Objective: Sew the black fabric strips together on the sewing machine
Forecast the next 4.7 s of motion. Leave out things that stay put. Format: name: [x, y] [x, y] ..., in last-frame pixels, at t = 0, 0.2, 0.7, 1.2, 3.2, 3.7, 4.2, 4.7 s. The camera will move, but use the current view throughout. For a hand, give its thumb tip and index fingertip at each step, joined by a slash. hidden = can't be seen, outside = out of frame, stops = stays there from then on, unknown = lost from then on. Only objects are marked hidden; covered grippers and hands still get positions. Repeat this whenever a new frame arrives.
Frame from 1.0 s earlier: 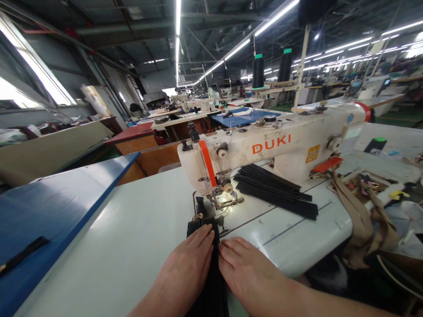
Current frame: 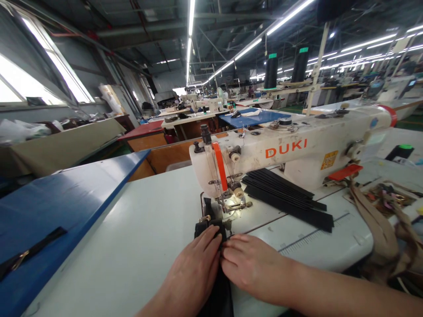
black fabric zipper panel: [215, 277] [221, 265] [224, 257] stops
left hand: [214, 253]/[225, 239] [218, 242]/[228, 229] [223, 228]/[228, 221] [224, 224]/[228, 218] outside/[253, 310] outside/[256, 308] outside/[256, 312] outside/[255, 310]
right hand: [225, 268]/[225, 268] [228, 251]/[229, 252] [231, 240]/[232, 241] [230, 235]/[232, 237] [264, 291]/[250, 285] [265, 291]/[251, 288] [265, 291]/[251, 288] [255, 294]/[253, 291]

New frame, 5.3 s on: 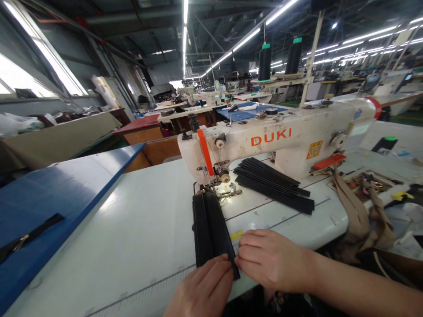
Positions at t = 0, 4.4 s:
left hand: [226, 282]/[238, 275] [223, 266]/[230, 262]
right hand: [239, 267]/[244, 270] [240, 271]/[233, 272]

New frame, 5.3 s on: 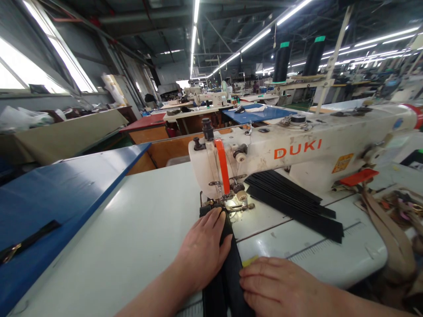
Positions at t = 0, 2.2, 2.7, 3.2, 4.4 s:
black fabric zipper panel: [221, 267] [224, 263] [221, 261] [219, 244] [201, 202]
right hand: [250, 307]/[242, 302] [265, 313]/[251, 311] [254, 312]/outside [247, 283]/[249, 288] [234, 222]/[238, 228]

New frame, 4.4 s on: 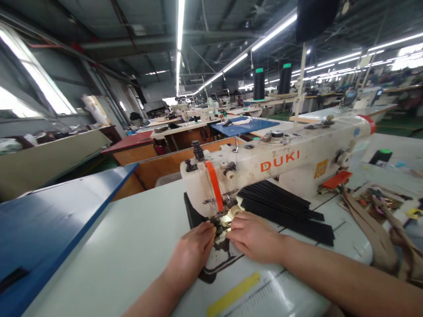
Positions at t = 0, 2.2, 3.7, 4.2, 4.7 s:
black fabric zipper panel: [197, 222] outside [153, 315] outside [204, 285]
pile of black zipper pieces: [8, 282] [8, 282] hidden outside outside
left hand: [213, 236]/[219, 235] [73, 287]/[67, 280] unknown

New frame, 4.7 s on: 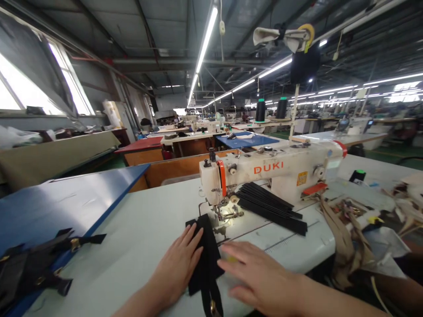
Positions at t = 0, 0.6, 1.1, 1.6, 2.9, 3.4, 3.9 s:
black fabric zipper panel: [205, 255] [206, 247] [209, 248] [206, 252] [196, 255] [197, 254] [207, 275]
black fabric strip: [274, 217] [267, 210] [294, 211] [250, 308] [207, 247] [208, 249] [219, 270]
left hand: [198, 250]/[205, 229] [198, 239]/[202, 222] [199, 251]/[200, 226] [243, 313]/[226, 261] [196, 229]/[207, 220] [199, 235]/[209, 223] [202, 262]/[218, 244]
right hand: [230, 299]/[218, 263] [287, 220]/[280, 220] [314, 216]/[305, 209] [242, 248]/[230, 234] [215, 273]/[212, 252] [214, 253]/[210, 246] [217, 296]/[215, 275]

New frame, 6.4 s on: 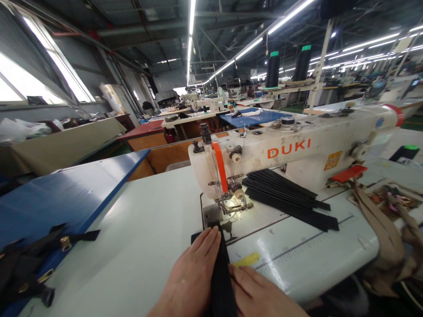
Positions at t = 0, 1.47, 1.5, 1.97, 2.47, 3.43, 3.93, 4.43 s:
black fabric zipper panel: [209, 277] [216, 271] [217, 270] [218, 265] [218, 274] [219, 264] [220, 261] [217, 255]
black fabric strip: [221, 276] [232, 266] [232, 266] [233, 263] [234, 271] [236, 262] [237, 260] [234, 255]
left hand: [203, 262]/[221, 236] [219, 225]/[227, 221] [219, 225]/[228, 220] [220, 226]/[228, 218] [221, 232]/[228, 222] unknown
right hand: [225, 304]/[217, 282] [227, 235]/[228, 235] [227, 235]/[228, 236] [227, 236]/[230, 238] [230, 235]/[228, 236] [268, 304]/[251, 297] [267, 306]/[253, 297] [261, 306]/[251, 291]

